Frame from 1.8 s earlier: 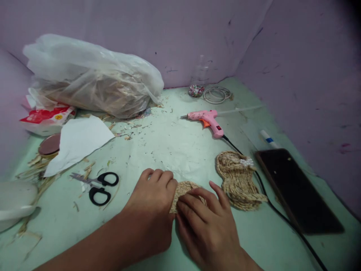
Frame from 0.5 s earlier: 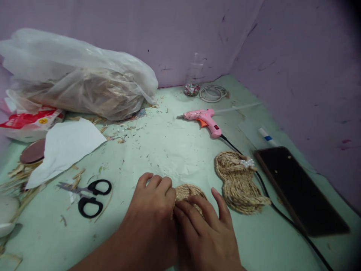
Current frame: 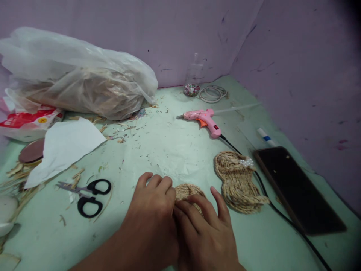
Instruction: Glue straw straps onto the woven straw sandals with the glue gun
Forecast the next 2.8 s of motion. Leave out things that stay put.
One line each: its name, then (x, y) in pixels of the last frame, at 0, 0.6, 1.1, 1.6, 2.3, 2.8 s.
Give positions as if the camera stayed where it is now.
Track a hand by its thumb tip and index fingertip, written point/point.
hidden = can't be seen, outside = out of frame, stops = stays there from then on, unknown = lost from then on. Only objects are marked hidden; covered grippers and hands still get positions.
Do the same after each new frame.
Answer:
woven straw sandal with red bead: (181, 197) (181, 197) (181, 197) (177, 210) (180, 235) (176, 235)
left hand: (175, 216)/(179, 211) (175, 216)/(178, 212) (175, 216)/(178, 212) (179, 229)/(180, 191) outside/(177, 250) (163, 257)/(155, 226)
right hand: (181, 222)/(171, 210) (179, 224)/(170, 210) (178, 224)/(170, 211) (219, 240)/(197, 230) (188, 214)/(187, 217) (203, 247)/(191, 217)

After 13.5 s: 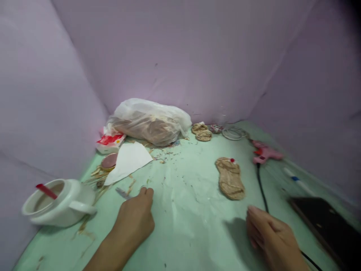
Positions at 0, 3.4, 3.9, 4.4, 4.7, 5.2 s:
woven straw sandal with red bead: (230, 178) (230, 169) (228, 170) (216, 210) (229, 211) (229, 211)
black-handled scissors: (130, 199) (120, 198) stops
right hand: (246, 208)/(257, 237) (233, 180)/(235, 178) (234, 179)/(236, 177) (227, 224)/(217, 201) (239, 231)/(232, 216) (234, 224)/(231, 219)

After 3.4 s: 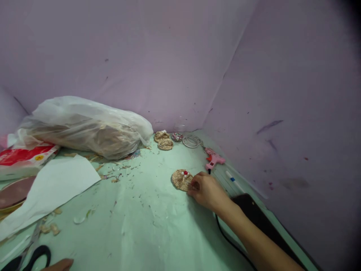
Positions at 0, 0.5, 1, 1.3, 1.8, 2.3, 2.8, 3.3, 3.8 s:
woven straw sandal with red bead: (187, 181) (187, 183) (170, 241) (182, 236) (182, 234) (178, 239) (174, 242) stops
right hand: (191, 192)/(192, 189) (192, 190)/(193, 188) (182, 252)/(173, 225) (193, 255)/(187, 239) (190, 247)/(187, 242) (188, 247)/(179, 236) (185, 246)/(176, 243) (176, 246)/(175, 253) (175, 246)/(177, 254)

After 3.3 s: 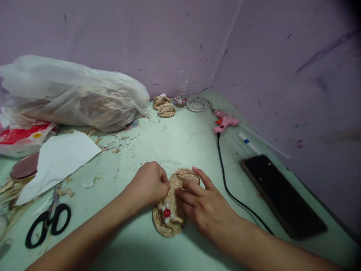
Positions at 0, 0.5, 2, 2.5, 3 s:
woven straw sandal with red bead: (174, 201) (173, 201) (178, 206) (169, 200) (167, 193)
left hand: (165, 187)/(168, 192) (164, 188)/(167, 192) (160, 237)/(149, 208) (137, 194)/(132, 177) (154, 199)/(152, 179)
right hand: (177, 204)/(177, 209) (177, 204)/(178, 210) (198, 175)/(188, 166) (211, 193)/(204, 186) (177, 183)/(175, 175)

